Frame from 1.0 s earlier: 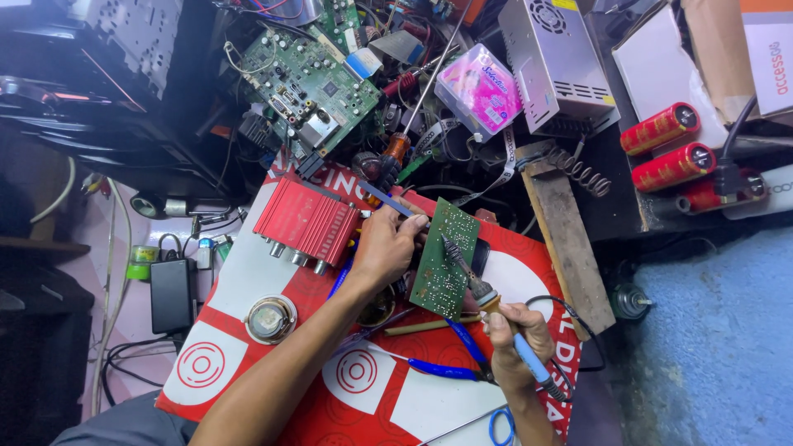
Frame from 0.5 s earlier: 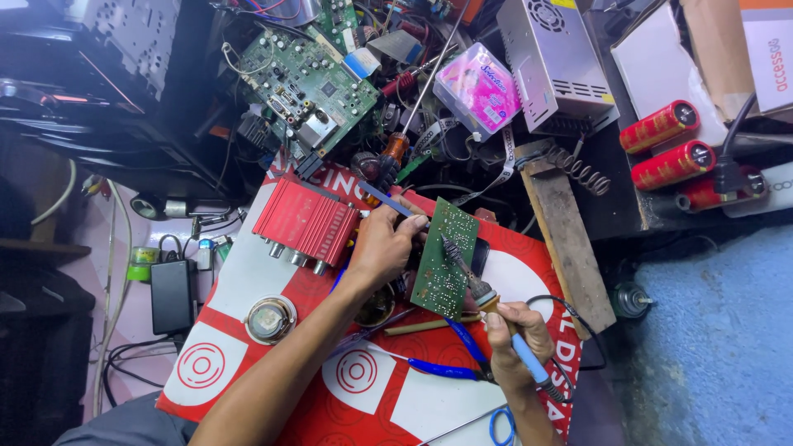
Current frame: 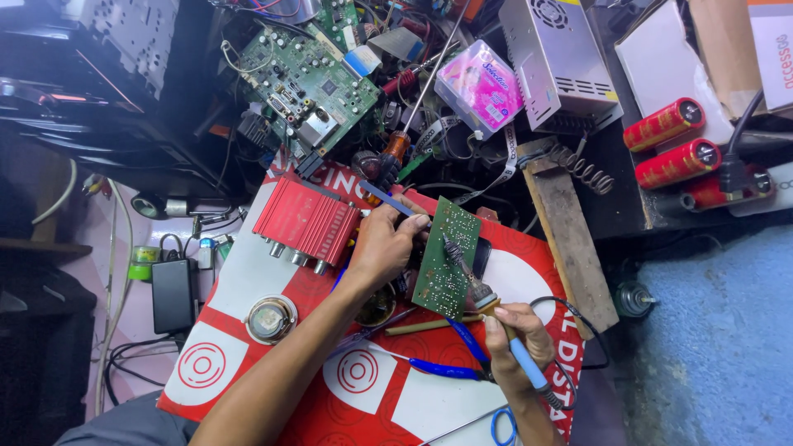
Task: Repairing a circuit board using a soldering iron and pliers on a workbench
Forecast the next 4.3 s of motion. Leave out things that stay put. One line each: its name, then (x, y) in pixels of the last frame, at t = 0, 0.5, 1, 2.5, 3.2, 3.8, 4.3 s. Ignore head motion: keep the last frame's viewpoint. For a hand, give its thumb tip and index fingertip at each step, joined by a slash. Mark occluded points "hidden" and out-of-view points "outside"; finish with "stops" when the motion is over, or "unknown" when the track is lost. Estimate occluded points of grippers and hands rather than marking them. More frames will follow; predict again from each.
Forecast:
soldering iron with blue handle: (499, 318) (502, 318) (502, 320) (502, 319) (511, 314) (512, 307) (508, 312)
right hand: (491, 319)/(498, 318) (494, 315)/(502, 312) (495, 319)/(502, 318) (492, 316)/(498, 315) (510, 310)/(513, 308) (504, 309)/(514, 302) (495, 314)/(504, 311)

